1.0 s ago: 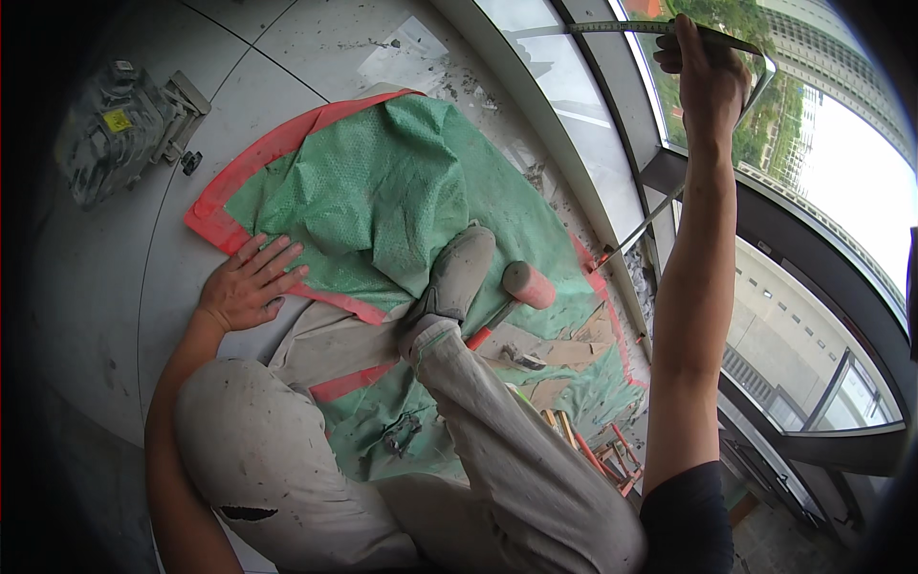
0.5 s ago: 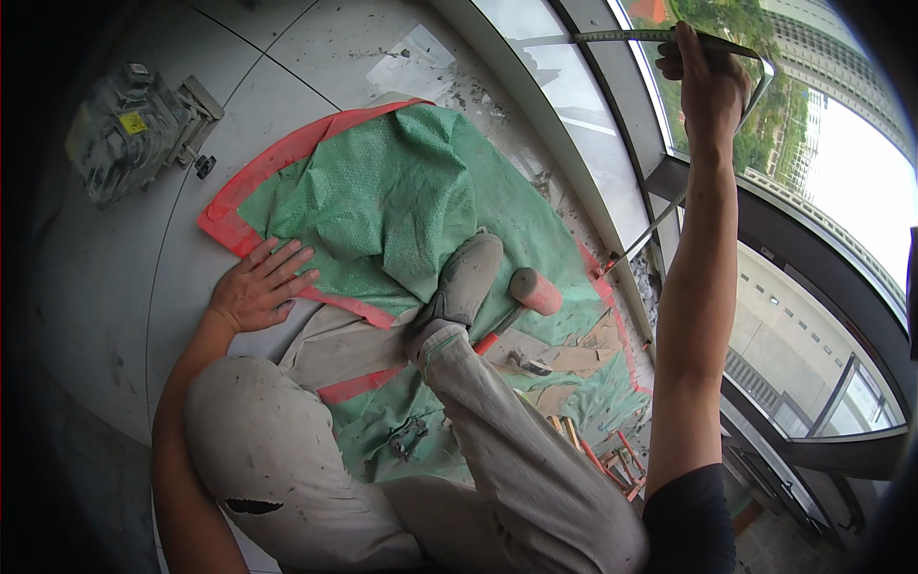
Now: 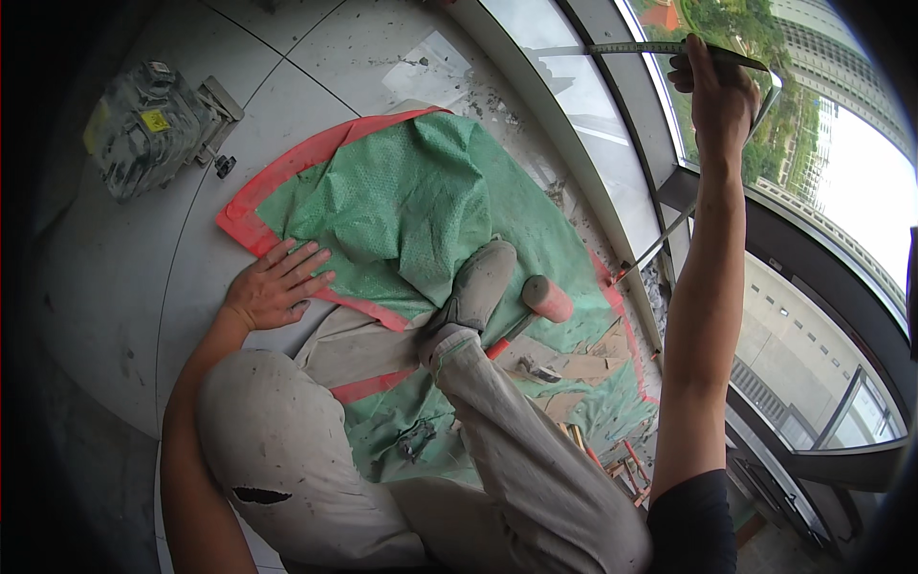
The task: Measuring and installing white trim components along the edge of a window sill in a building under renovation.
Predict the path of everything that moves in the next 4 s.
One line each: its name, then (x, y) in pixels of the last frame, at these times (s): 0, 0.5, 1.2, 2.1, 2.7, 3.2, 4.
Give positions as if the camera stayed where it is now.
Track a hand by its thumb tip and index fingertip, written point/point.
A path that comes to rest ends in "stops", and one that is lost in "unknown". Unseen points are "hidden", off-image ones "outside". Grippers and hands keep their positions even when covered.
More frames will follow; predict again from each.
metal tape measure: (749, 62) (752, 64) (754, 66) (751, 89) (731, 92) (736, 131) (547, 302)
right hand: (690, 40)/(683, 54) (687, 39)/(683, 55) (689, 41)/(682, 56) (673, 56)/(672, 68) (655, 70)/(655, 75) (670, 93)/(664, 95) (551, 323)/(530, 330)

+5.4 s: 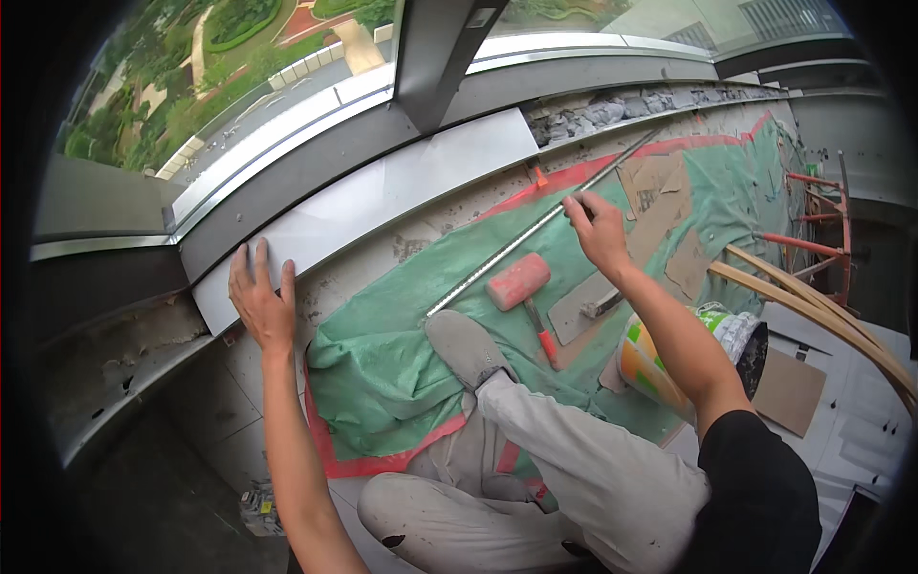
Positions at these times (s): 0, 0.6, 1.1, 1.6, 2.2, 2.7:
right hand: (566, 202)/(568, 208) (527, 115)/(531, 120) (526, 115)/(528, 122) (521, 117)/(520, 122) (573, 133)/(574, 129) (586, 197)/(581, 198)

